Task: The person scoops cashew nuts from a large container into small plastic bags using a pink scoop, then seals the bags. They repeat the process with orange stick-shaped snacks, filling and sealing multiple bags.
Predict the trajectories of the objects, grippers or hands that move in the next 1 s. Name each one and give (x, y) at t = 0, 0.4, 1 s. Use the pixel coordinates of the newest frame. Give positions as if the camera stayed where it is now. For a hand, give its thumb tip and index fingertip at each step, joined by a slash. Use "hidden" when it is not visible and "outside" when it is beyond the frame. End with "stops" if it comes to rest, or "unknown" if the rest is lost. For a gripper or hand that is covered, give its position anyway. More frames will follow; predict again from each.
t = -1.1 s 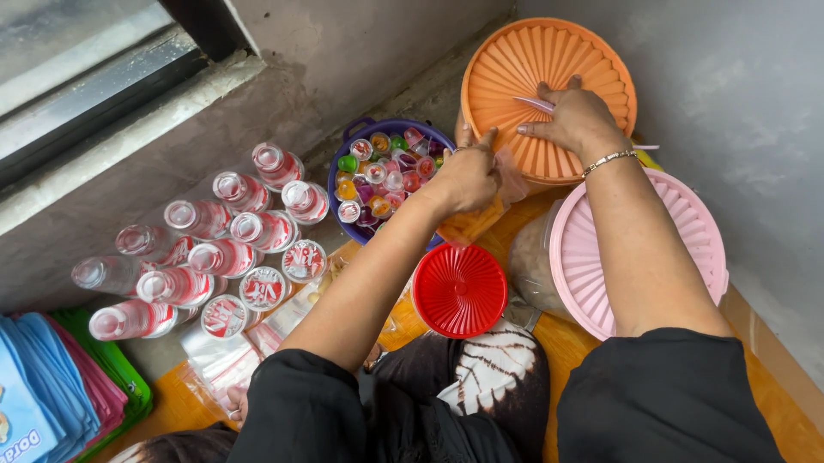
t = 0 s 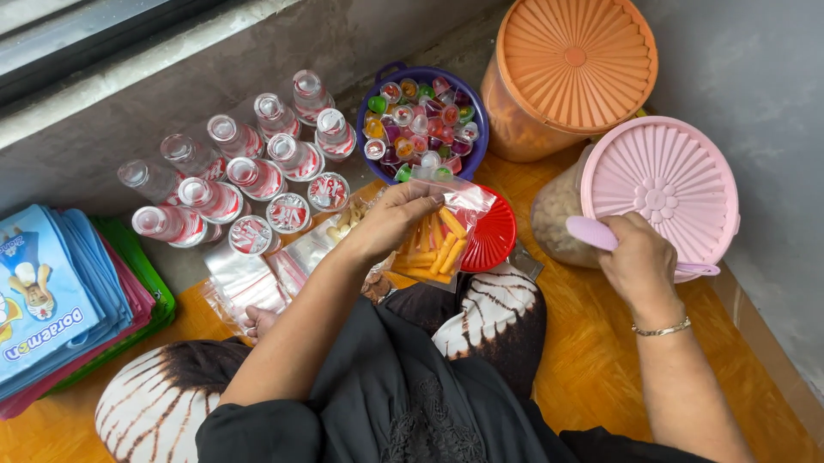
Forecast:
clear zip bag of orange stick snacks: (434, 237) (420, 251) (375, 310)
pink plastic scoop: (633, 250) (660, 231) (620, 265)
left hand: (443, 202)/(456, 208) (410, 221)/(422, 215) (370, 286)/(375, 274)
right hand: (594, 245)/(600, 220) (633, 198)/(685, 184) (402, 276)/(403, 268)

